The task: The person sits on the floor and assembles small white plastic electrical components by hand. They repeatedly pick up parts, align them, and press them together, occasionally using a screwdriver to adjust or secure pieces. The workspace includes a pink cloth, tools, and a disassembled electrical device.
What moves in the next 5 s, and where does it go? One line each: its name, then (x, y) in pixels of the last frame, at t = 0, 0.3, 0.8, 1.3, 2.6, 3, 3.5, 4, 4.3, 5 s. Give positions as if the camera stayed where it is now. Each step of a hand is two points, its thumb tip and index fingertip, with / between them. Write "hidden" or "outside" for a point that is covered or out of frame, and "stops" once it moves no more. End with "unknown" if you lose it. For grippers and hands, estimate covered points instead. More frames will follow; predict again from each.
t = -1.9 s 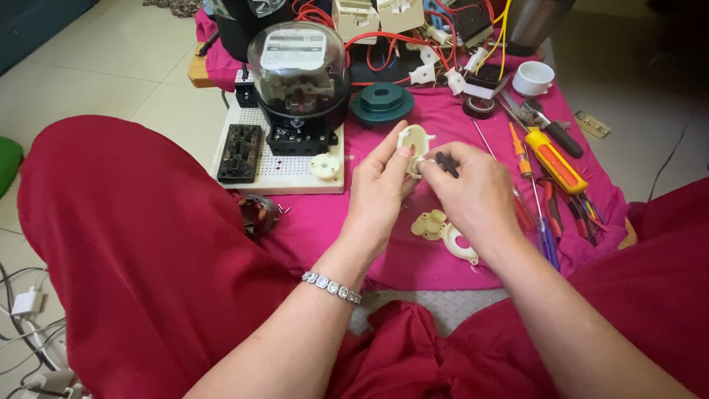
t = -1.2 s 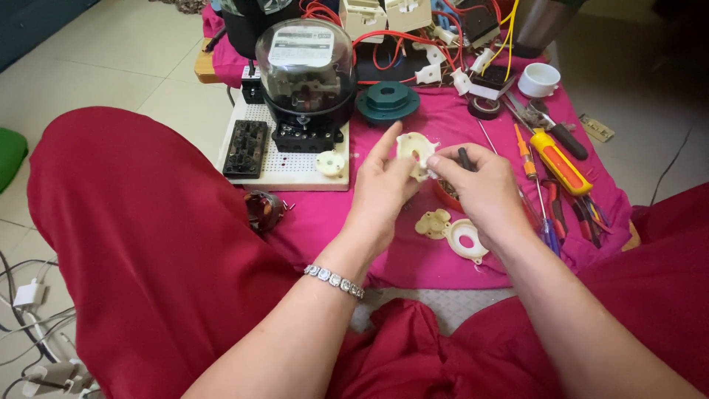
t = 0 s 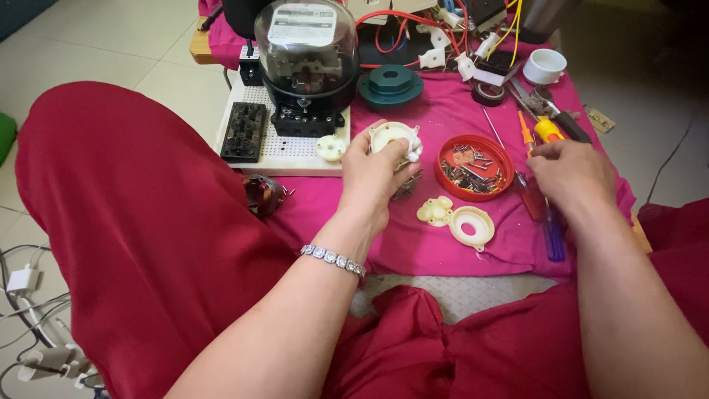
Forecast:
cream round plastic housing cover: (392, 142) (398, 141) (404, 143) (410, 132) (415, 145) (428, 144) (426, 135) (429, 146) (430, 136) (426, 151)
small white tissue wad: (413, 149) (418, 147) (444, 133) (427, 139) (432, 146) (445, 137) (431, 155) (449, 142) (436, 156) (450, 149)
left hand: (401, 144)/(387, 124) (404, 137)/(385, 123) (389, 128)/(390, 114) (405, 130)/(406, 104) (413, 158)/(418, 118) (428, 161)/(439, 123) (417, 154)/(426, 101) (428, 156)/(432, 121) (431, 157)/(436, 113) (426, 154)/(430, 132)
right hand: (537, 162)/(536, 160) (456, 145)/(449, 126) (446, 143)/(446, 127) (427, 152)/(429, 145) (433, 149)/(435, 143) (445, 148)/(445, 140) (425, 160)/(424, 155) (452, 146)/(454, 136) (439, 154)/(433, 159) (442, 158)/(442, 148)

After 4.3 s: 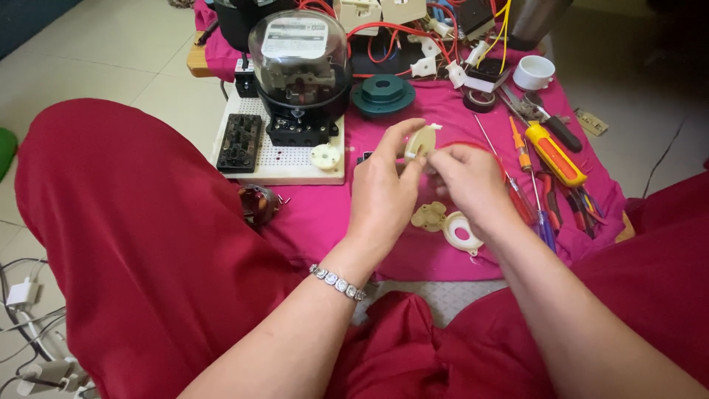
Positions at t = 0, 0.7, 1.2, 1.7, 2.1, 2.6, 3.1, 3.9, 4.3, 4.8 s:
cream round plastic housing cover: (420, 143) (417, 157) (412, 167) (414, 156) (416, 145) (422, 146) (417, 162) (410, 162) (420, 160) (421, 155)
small white tissue wad: (428, 162) (441, 155) (432, 156) (430, 147) (429, 155) (443, 145) (445, 164) (443, 131) (433, 143) (435, 146)
left hand: (422, 163)/(425, 120) (417, 160)/(420, 138) (413, 166)/(416, 154) (415, 169)/(418, 141) (416, 159)/(416, 125) (422, 157)/(423, 135) (429, 161)/(422, 145) (402, 154)/(405, 146) (422, 152)/(417, 141) (428, 160)/(422, 145)
right hand: (430, 159)/(425, 164) (433, 164)/(433, 154) (429, 166)/(425, 154) (430, 157)/(429, 154) (428, 163)/(425, 165) (440, 151)/(439, 151) (432, 158)/(433, 159) (444, 141)/(445, 134) (429, 153)/(432, 149) (435, 155)/(442, 137)

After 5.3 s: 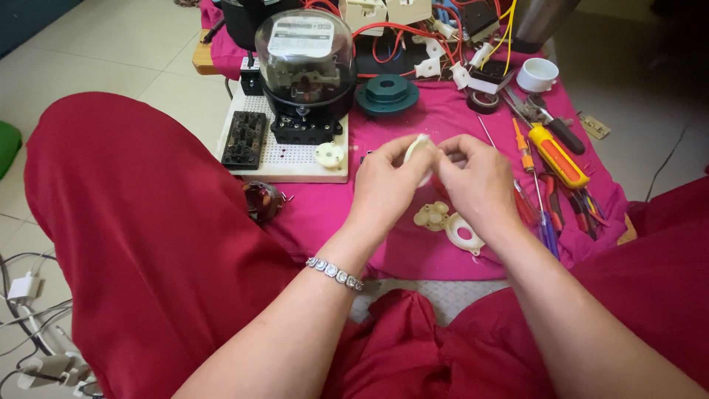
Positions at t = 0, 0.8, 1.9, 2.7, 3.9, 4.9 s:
cream round plastic housing cover: (419, 154) (433, 168) (426, 155) (417, 141) (396, 137) (405, 159)
small white tissue wad: (432, 147) (441, 149) (434, 143) (423, 150) (402, 155) (401, 142)
left hand: (429, 154)/(425, 144) (437, 145)/(423, 140) (420, 151)/(430, 125) (402, 148)/(421, 110) (376, 141)/(385, 113) (397, 150)/(407, 126)
right hand: (437, 158)/(434, 156) (437, 157)/(433, 149) (439, 152)/(434, 154) (419, 155)/(429, 146) (400, 157)/(399, 151) (407, 152)/(406, 141)

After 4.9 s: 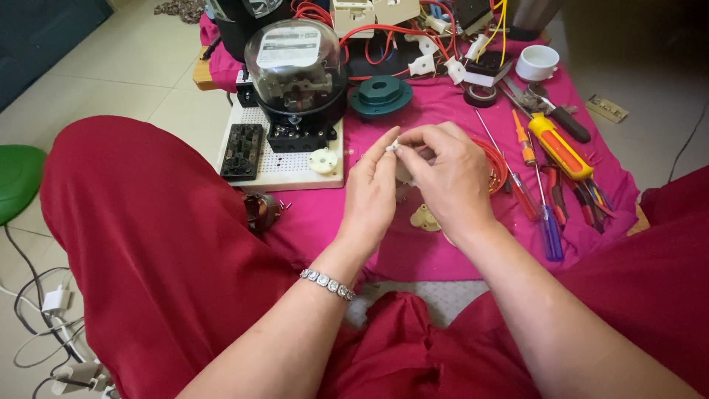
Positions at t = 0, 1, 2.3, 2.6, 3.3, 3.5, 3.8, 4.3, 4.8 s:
cream round plastic housing cover: (399, 162) (395, 158) (396, 150) (404, 168) (396, 146) (403, 166) (396, 155) (399, 171) (399, 157)
small white tissue wad: (393, 146) (390, 147) hidden (404, 150) (395, 154) (402, 145) (392, 165) (398, 153) (399, 175)
left hand: (390, 154)/(399, 129) (389, 153)/(404, 127) (391, 144)/(393, 128) (393, 149)/(399, 133) (377, 144)/(383, 123) (390, 146)/(398, 128) (381, 147)/(391, 131) (388, 147)/(395, 135) (383, 146)/(385, 134)
right hand: (400, 155)/(398, 144) (399, 156)/(399, 148) (401, 165)/(392, 155) (412, 156)/(406, 147) (395, 165)/(396, 157) (402, 153)/(402, 145) (393, 171)/(389, 166) (396, 159)/(396, 149) (401, 183)/(398, 178)

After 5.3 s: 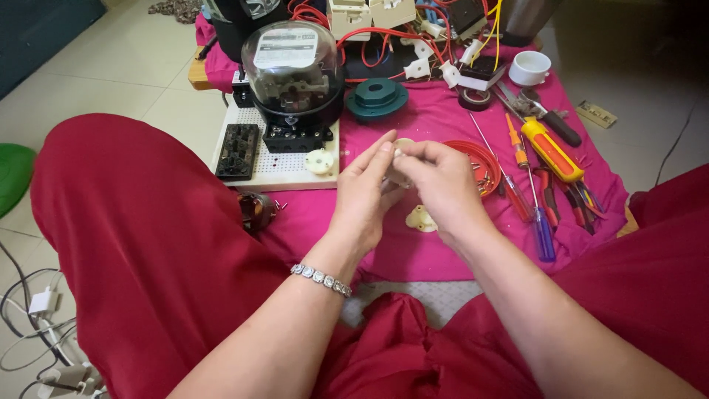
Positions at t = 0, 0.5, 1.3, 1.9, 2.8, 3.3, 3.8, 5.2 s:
cream round plastic housing cover: (401, 158) (402, 151) (402, 161) (407, 158) (407, 153) (410, 149) (415, 136) (419, 153)
small white tissue wad: (398, 153) (394, 173) (397, 138) (408, 143) (425, 142) (429, 138) (428, 148) (426, 133)
left hand: (390, 144)/(391, 131) (387, 146)/(388, 130) (393, 139)/(395, 131) (403, 150)/(399, 129) (407, 152)/(403, 123) (407, 156)/(407, 125) (412, 154)/(398, 118) (425, 172)/(412, 139)
right hand: (394, 161)/(389, 151) (396, 178)/(396, 177) (403, 156)/(394, 147) (414, 150)/(413, 143) (424, 151)/(421, 150) (426, 147)/(424, 144) (429, 156)/(427, 159) (433, 137)/(431, 127)

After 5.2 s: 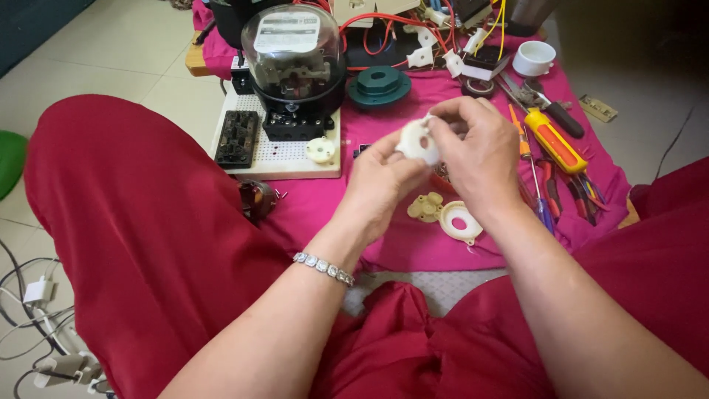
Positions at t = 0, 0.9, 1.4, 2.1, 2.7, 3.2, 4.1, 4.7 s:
cream round plastic housing cover: (420, 142) (402, 132) (404, 134) (415, 143) (412, 141) (400, 151) (390, 157) (391, 156)
small white tissue wad: (428, 121) (415, 138) (415, 135) (424, 123) (425, 124) (408, 140) (411, 147) (404, 153)
left hand: (426, 161)/(412, 128) (411, 150)/(398, 122) (391, 133)/(398, 125) (408, 140)/(412, 132) (416, 156)/(413, 133) (407, 165)/(415, 150) (405, 169)/(405, 161) (401, 169)/(402, 160)
right hand: (434, 125)/(432, 115) (415, 150)/(404, 128) (418, 144)/(407, 128) (426, 133)/(424, 117) (432, 131)/(426, 120) (414, 141)/(412, 134) (404, 151)/(400, 141) (417, 151)/(411, 147)

